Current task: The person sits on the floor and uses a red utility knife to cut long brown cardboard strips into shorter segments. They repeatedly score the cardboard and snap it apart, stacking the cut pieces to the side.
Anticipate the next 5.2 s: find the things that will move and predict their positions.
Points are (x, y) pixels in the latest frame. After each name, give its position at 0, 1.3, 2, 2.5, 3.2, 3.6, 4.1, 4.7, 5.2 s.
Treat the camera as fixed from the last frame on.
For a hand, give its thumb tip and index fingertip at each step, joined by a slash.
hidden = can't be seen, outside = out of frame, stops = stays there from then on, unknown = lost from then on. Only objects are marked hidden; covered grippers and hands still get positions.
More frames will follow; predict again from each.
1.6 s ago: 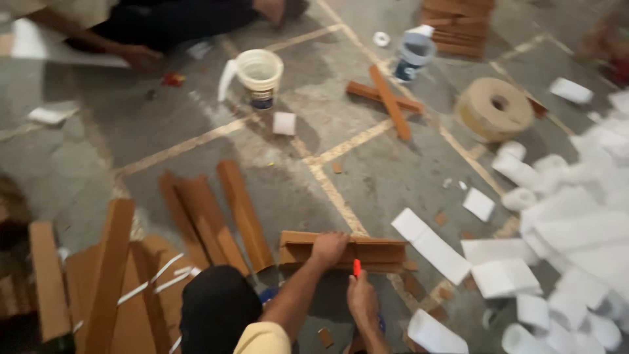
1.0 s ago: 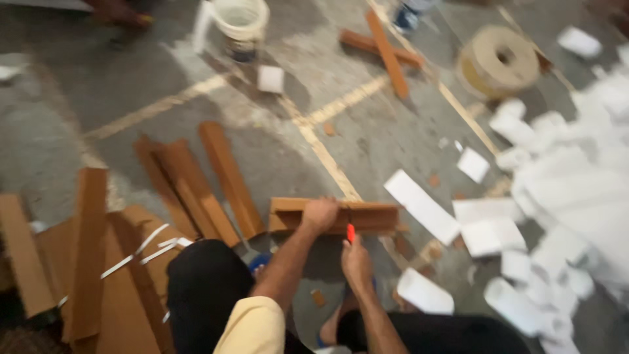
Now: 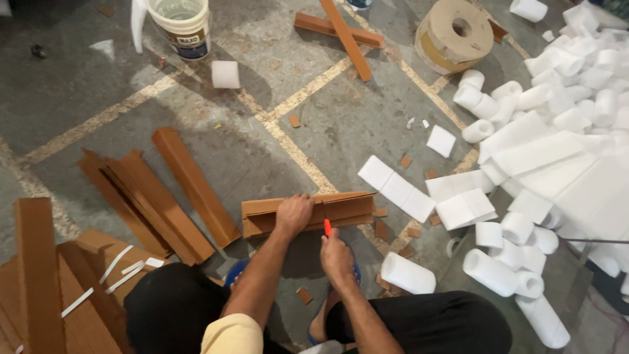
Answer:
red utility knife: (327, 227) (299, 271) (310, 267) stops
notched cardboard template strip: (313, 213) (325, 228) (318, 240) (297, 290) (297, 290) (297, 290) (297, 290) (297, 290) (321, 249)
brown cardboard angle strip: hidden hidden (317, 178) (393, 203) (372, 209) (354, 203) (320, 167) (337, 69) (337, 69)
left hand: (307, 205)/(308, 205) (306, 230)/(311, 211) (300, 232)/(307, 221) (381, 234)/(380, 223) (375, 237)/(374, 227) (372, 226)/(375, 217) (312, 184)/(308, 168) (233, 199)/(216, 189) (231, 217)/(205, 227)
right hand: (324, 238)/(332, 236) (309, 266)/(310, 258) (344, 194)/(335, 186) (388, 220)/(385, 215) (382, 233)/(378, 237) (383, 225)/(371, 225) (344, 224)/(330, 217) (393, 135)/(414, 123) (347, 228)/(345, 218)

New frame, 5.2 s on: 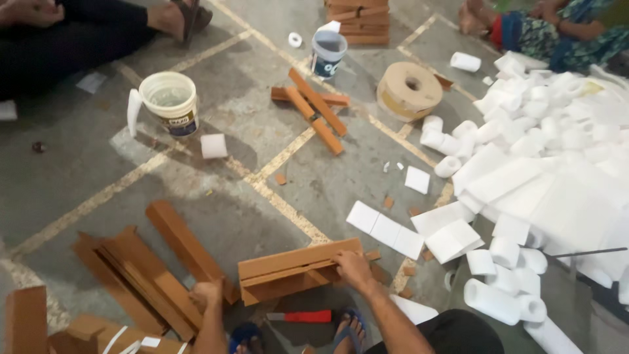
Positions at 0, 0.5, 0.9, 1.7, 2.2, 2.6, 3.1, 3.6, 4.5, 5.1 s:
red utility knife: (304, 317) (304, 317) (304, 317) (304, 317) (304, 317) (304, 317) (304, 317) (304, 317) (303, 318) (338, 277)
notched cardboard template strip: (307, 280) (338, 263) (409, 272) (315, 269) (289, 262) (298, 264) (311, 261) (299, 270) (315, 277) (315, 289)
brown cardboard angle strip: (167, 280) (211, 212) (300, 210) (293, 271) (296, 274) (299, 256) (306, 258) (300, 256) (303, 263) (307, 262)
left hand: (224, 271)/(198, 284) (219, 233)/(238, 235) (291, 251)/(301, 239) (252, 262)/(250, 241) (246, 266)/(240, 256) (245, 265)/(242, 257) (242, 263)/(237, 262) (238, 263)/(232, 257) (291, 259)/(295, 257) (297, 260)/(296, 262)
right hand: (337, 267)/(334, 258) (347, 252)/(350, 243) (380, 251)/(383, 246) (361, 258)/(360, 253) (339, 246)/(333, 237) (353, 253)/(353, 239) (365, 251)/(366, 244) (362, 254)/(371, 244) (314, 330)/(314, 321) (336, 290)/(345, 268)

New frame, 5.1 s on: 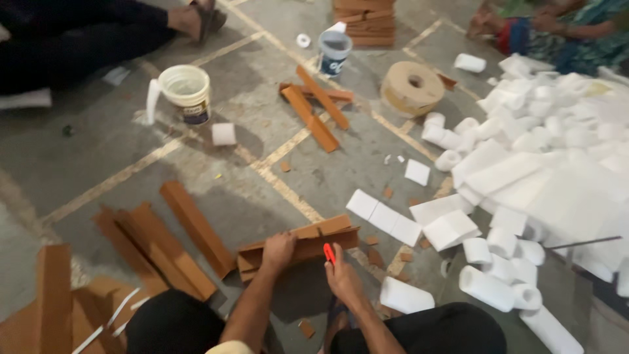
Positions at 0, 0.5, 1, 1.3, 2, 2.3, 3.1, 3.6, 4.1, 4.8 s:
red utility knife: (329, 253) (313, 255) (307, 260) (307, 259) (300, 251) (305, 253) (312, 256) (315, 254) (310, 244) (286, 310)
notched cardboard template strip: (301, 248) (295, 241) (297, 242) (296, 241) (301, 241) (301, 242) (296, 237) (298, 234) (298, 230) (306, 247)
left hand: (291, 239)/(290, 241) (290, 238)/(290, 238) (293, 240)/(292, 240) (290, 239)/(290, 239) (291, 244)/(293, 239) (290, 241)/(292, 239) (294, 233)/(294, 230) (294, 234)/(294, 233) (296, 235)/(295, 228) (294, 246)/(297, 234)
right hand: (327, 263)/(336, 244) (311, 265)/(317, 257) (305, 268)/(311, 259) (304, 267)/(312, 265) (305, 258)/(307, 256) (304, 263)/(311, 261) (309, 261)/(317, 260) (311, 260)/(320, 259) (313, 249)/(314, 247) (291, 294)/(295, 284)

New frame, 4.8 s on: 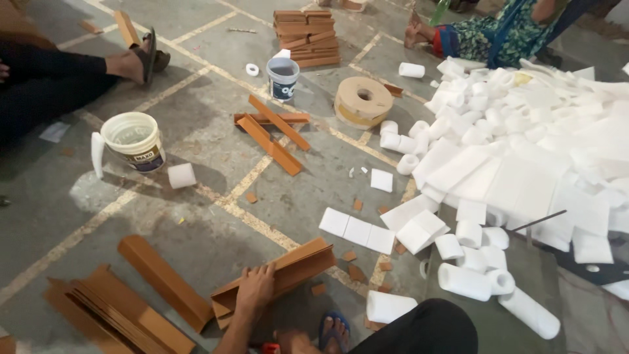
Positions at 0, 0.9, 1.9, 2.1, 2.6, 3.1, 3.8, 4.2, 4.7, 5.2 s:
red utility knife: (270, 347) (288, 339) stops
notched cardboard template strip: (278, 278) (278, 288) (254, 324) (254, 324) (254, 324) (254, 324) (254, 324) (264, 270) (262, 269) (274, 239)
brown cardboard angle strip: (278, 269) (272, 237) (322, 248) (328, 254) (324, 252) (269, 227) (259, 137) stops
brown cardboard angle strip: hidden hidden hidden hidden hidden hidden hidden hidden (136, 303) (144, 229)
left hand: (270, 278)/(271, 264) (266, 296)/(265, 276) (321, 258)/(329, 257) (321, 263)/(322, 258) (328, 252)/(333, 250) (264, 236)/(266, 229) (183, 272)/(146, 287) (202, 283)/(179, 296) (201, 287)/(183, 298) (173, 251)/(170, 248)
right hand: (272, 329)/(275, 317) (287, 235)/(282, 230) (339, 257)/(335, 258) (331, 262)/(331, 265) (338, 252)/(332, 252) (295, 283)/(297, 267) (295, 232)/(296, 223) (304, 265)/(299, 259) (305, 266)/(300, 263) (301, 256)/(302, 247)

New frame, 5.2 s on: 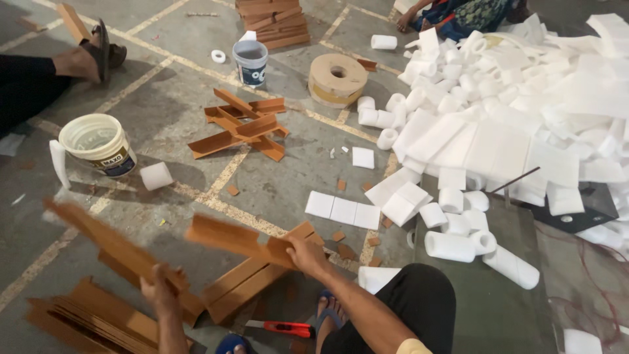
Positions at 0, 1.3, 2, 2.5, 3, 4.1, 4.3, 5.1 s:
red utility knife: (284, 327) (284, 327) (284, 327) (284, 327) (284, 327) (294, 297) (294, 277) (275, 278)
notched cardboard template strip: (251, 243) (233, 268) (237, 265) (249, 268) (260, 261) (248, 273) (243, 275) (234, 264)
brown cardboard angle strip: (118, 248) (247, 287) (258, 268) (260, 272) (264, 267) (261, 264) stops
left hand: (154, 266)/(151, 263) (186, 275)/(166, 277) (202, 295)/(192, 292) (199, 298)/(193, 299) (239, 276)/(245, 264) (248, 268)/(249, 268) stops
right hand: (288, 250)/(288, 241) (290, 254)/(283, 249) (307, 246)/(313, 232) (315, 244)/(317, 236) (316, 247)/(319, 237) (301, 308)/(298, 296) (293, 288)/(294, 279) (271, 288)/(279, 282)

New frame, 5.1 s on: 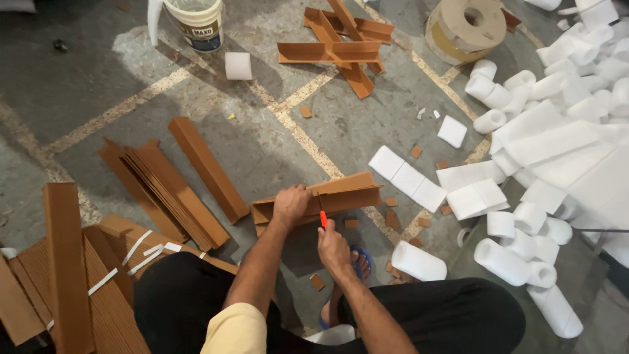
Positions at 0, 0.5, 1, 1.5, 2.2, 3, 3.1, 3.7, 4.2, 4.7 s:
red utility knife: (323, 219) (320, 204) (335, 223) (330, 217) (331, 214) (322, 253) (312, 263) (316, 252) stops
notched cardboard template strip: (317, 206) (322, 201) (318, 206) (315, 206) (320, 202) (317, 208) (318, 205) (319, 215) (316, 216) (295, 245)
brown cardboard angle strip: (317, 199) (322, 194) (320, 198) (316, 198) (321, 194) (318, 199) (319, 197) (321, 203) (327, 155) (409, 203)
left hand: (306, 197)/(306, 197) (306, 198)/(308, 192) (304, 200)/(314, 188) (310, 194)/(311, 192) (313, 195)/(314, 193) (311, 198)/(314, 196) (312, 200)/(314, 194) (305, 217)/(312, 198) (305, 219)/(302, 203) (387, 216)/(376, 211)
right hand: (320, 228)/(328, 226) (322, 215)/(324, 213) (332, 236)/(340, 236) (326, 226)/(334, 225) (326, 222)/(335, 221) (321, 260)/(326, 259) (315, 272)/(320, 272) (326, 200)/(324, 192) (349, 166)/(342, 158) (401, 199)/(401, 194)

